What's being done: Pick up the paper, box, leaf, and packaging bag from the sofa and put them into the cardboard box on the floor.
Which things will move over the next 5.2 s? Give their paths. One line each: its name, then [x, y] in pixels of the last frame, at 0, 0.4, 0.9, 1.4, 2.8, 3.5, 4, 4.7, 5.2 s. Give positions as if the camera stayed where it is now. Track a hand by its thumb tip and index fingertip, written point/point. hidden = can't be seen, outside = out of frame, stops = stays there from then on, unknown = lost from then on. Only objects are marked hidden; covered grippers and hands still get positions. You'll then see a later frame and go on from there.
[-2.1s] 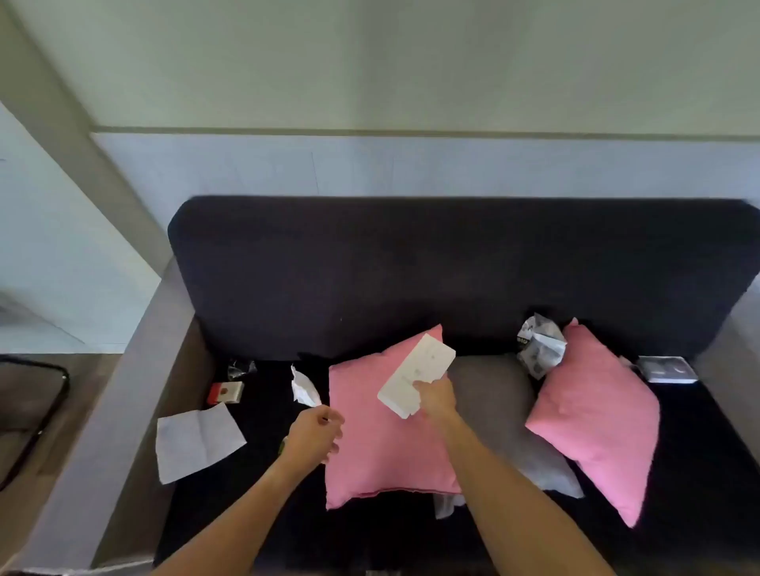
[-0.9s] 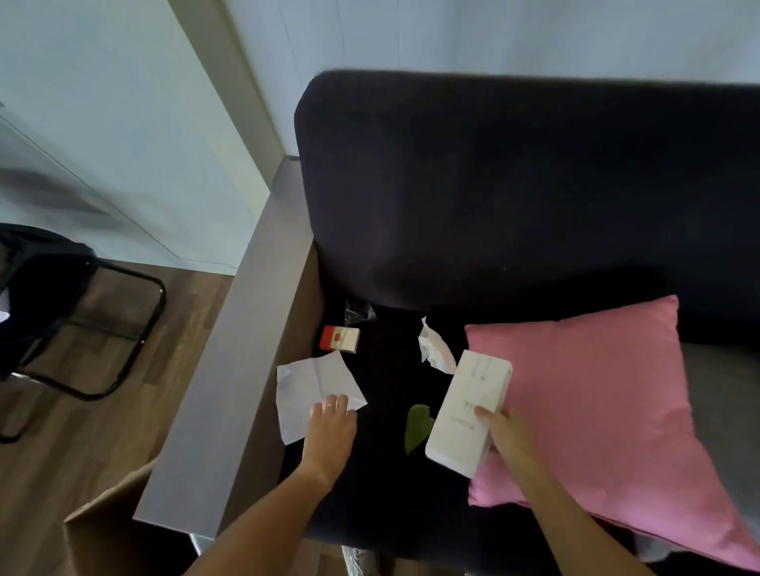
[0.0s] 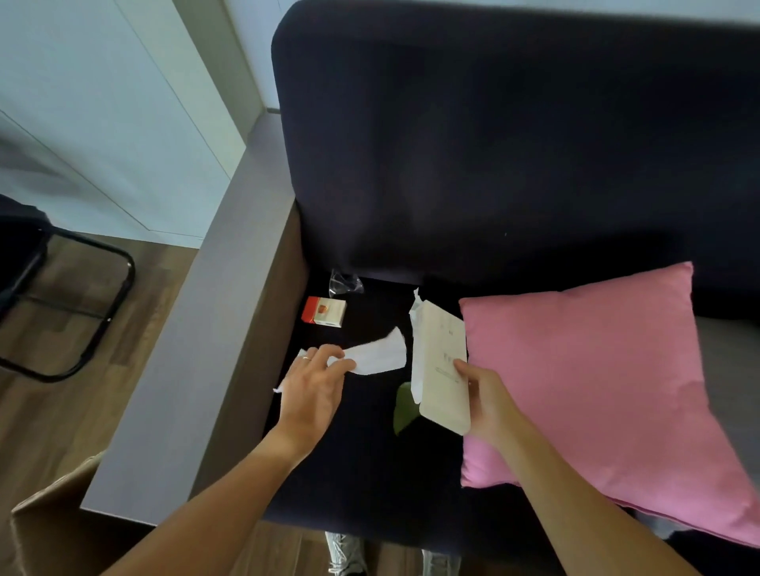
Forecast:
flat white carton: [442, 367] [452, 354] [427, 384] [486, 346] [433, 339] [41, 545] outside hidden hidden
white paper sheet: [356, 359] [377, 387] [384, 394] [454, 364] [439, 381] outside outside hidden hidden
green leaf: [405, 407] [407, 406] [409, 405] [410, 404] [386, 353] outside outside hidden hidden
crumpled white paper scrap: [417, 311] [417, 311] [417, 311] [417, 311] [386, 312] outside outside hidden hidden
left hand: [336, 374]/[349, 369] [345, 377]/[352, 373] [371, 378]/[383, 368] [411, 405]/[392, 379] [389, 341]/[395, 328] outside outside outside/[3, 490] [254, 354]/[268, 346]
right hand: [451, 365]/[435, 365] [464, 352]/[440, 352] [436, 375]/[432, 371] [493, 337]/[500, 321] [438, 328]/[448, 307] outside/[56, 489] outside/[75, 542] [48, 433]/[44, 443] [332, 321]/[332, 311]

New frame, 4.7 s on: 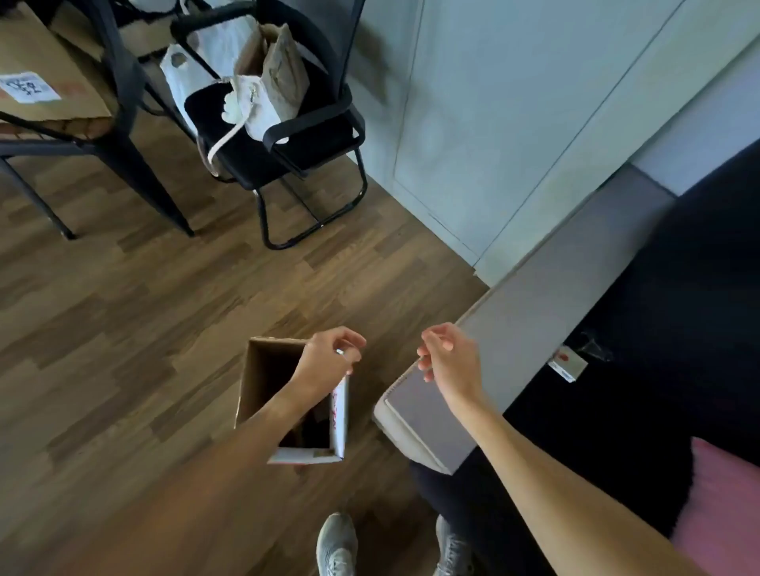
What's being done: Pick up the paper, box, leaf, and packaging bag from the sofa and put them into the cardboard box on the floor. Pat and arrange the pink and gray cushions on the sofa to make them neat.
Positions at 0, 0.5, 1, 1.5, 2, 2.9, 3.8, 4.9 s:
red and white cigarette pack: [566, 362] [566, 362] [580, 366] [588, 381] [577, 341] [273, 407] hidden hidden
crushed clear plastic cup: [595, 348] [595, 348] [596, 347] [637, 370] [646, 335] [309, 402] hidden hidden
pink cushion: [724, 513] [724, 513] [724, 513] [724, 513] [724, 513] [724, 513] [724, 513] outside
left hand: [352, 354]/[363, 350] [586, 382]/[599, 383] [570, 373]/[573, 346] [595, 398]/[591, 375] [596, 352]/[582, 334] [284, 411]/[263, 418] [554, 390]/[560, 401] outside/[759, 563]
right hand: [427, 336]/[420, 341] [625, 389]/[622, 378] [605, 377]/[595, 355] [648, 383]/[640, 369] [663, 349]/[679, 325] [312, 396]/[320, 381] [636, 408]/[638, 417] outside

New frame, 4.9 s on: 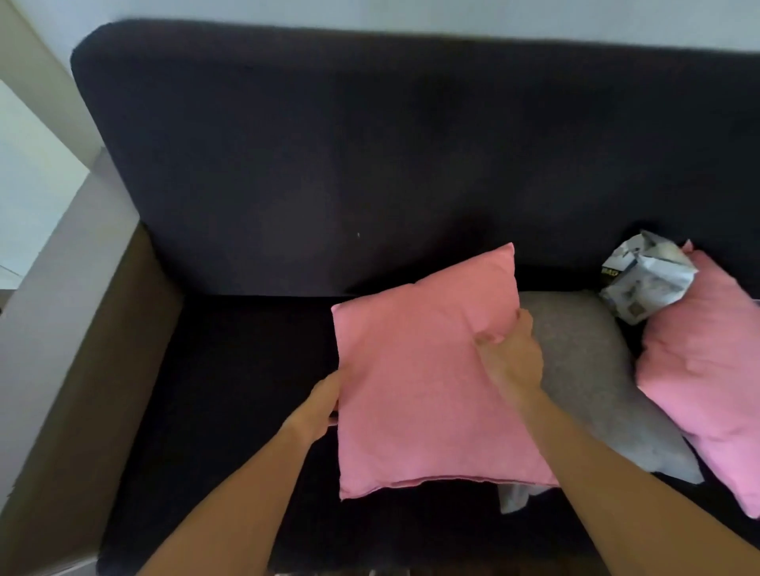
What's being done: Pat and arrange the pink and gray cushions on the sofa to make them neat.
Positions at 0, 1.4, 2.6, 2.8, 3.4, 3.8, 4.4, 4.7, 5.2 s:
pink cushion: [430, 382] [292, 280] [281, 281] stops
white and black packaging bag: [647, 276] [647, 276] [647, 276] [633, 276] [554, 290] [445, 319] [34, 463] outside outside
left hand: [357, 365]/[360, 378] [198, 278]/[180, 254] [561, 296]/[577, 290] [570, 295]/[584, 292] [585, 261]/[583, 280] [431, 322]/[436, 303] outside outside outside
right hand: [482, 335]/[518, 312] [302, 277]/[338, 250] [665, 277]/[649, 270] [663, 281]/[655, 273] [606, 296]/[602, 295] [499, 295]/[502, 275] [46, 430]/[48, 422] outside outside

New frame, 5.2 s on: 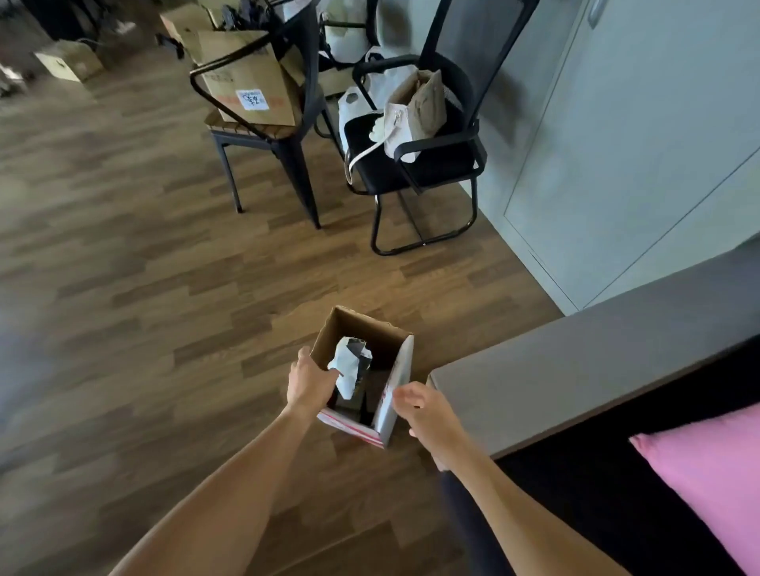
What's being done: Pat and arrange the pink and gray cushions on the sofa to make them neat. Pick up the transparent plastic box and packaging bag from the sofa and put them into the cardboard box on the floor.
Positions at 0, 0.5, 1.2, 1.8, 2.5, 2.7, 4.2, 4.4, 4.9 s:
left hand: [333, 374]/[315, 353] [475, 531]/[477, 542] outside outside outside outside unknown
right hand: [392, 395]/[388, 392] [536, 459]/[530, 472] outside outside unknown

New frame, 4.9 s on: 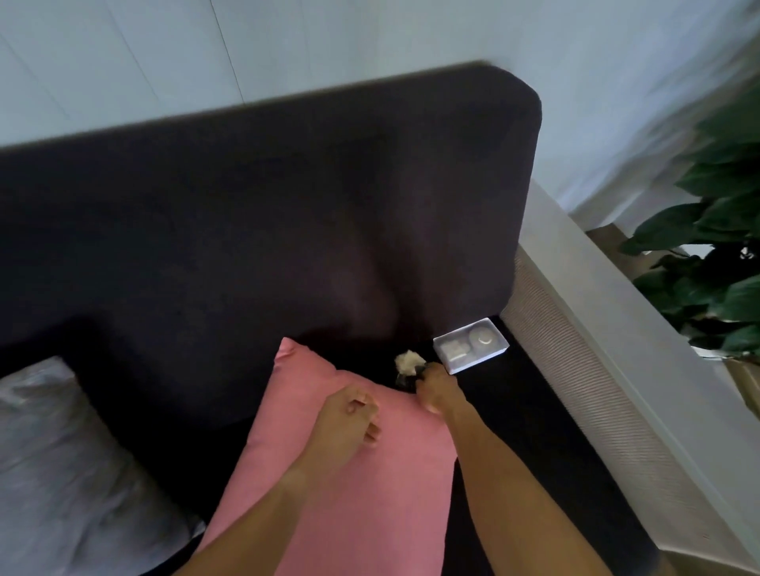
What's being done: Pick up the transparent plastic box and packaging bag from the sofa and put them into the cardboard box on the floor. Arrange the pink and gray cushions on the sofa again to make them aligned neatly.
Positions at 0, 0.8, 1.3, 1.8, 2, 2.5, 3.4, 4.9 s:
clear plastic cup with tissue: [411, 368] [418, 363] [406, 361] [383, 364] [367, 374] [102, 563] hidden hidden
translucent plastic tray box: [470, 346] [470, 346] [470, 348] [446, 371] [423, 380] [182, 544] hidden hidden
left hand: [367, 411]/[375, 412] [419, 374]/[412, 364] [406, 370]/[405, 364] [382, 369]/[380, 360] [359, 380]/[357, 371] outside/[84, 575] unknown
right hand: [417, 382]/[423, 378] [460, 360]/[453, 354] [470, 382]/[464, 366] [462, 354]/[466, 361] [452, 352]/[447, 355] [176, 507]/[156, 517] unknown

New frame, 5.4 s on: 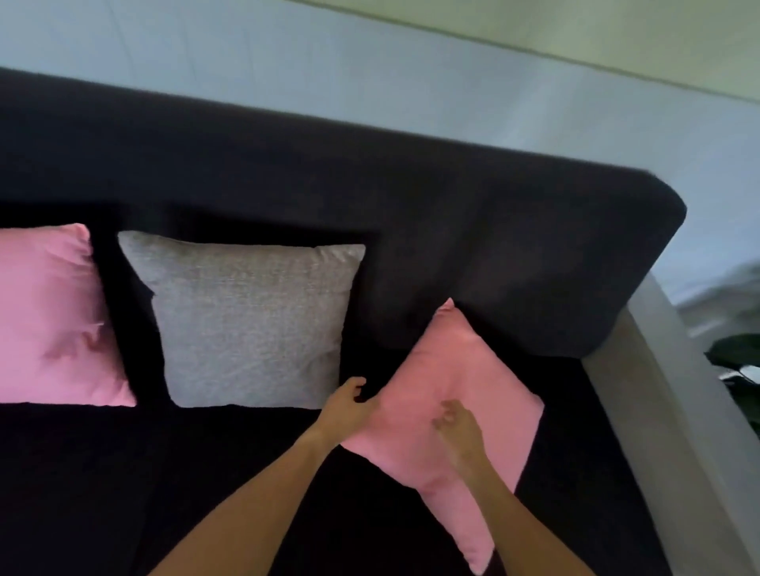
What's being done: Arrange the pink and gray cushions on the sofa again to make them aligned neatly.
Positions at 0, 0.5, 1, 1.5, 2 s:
pink cushion: [449, 422] [456, 427] [472, 394] [500, 339] [509, 328]
left hand: [380, 399]/[363, 379] [436, 417]/[433, 413] [424, 397]/[418, 360] [463, 359]/[437, 315] [369, 284]/[380, 270]
right hand: [439, 421]/[442, 405] [481, 418]/[481, 428] [575, 388]/[563, 404] [574, 337]/[559, 340] [451, 300]/[448, 294]

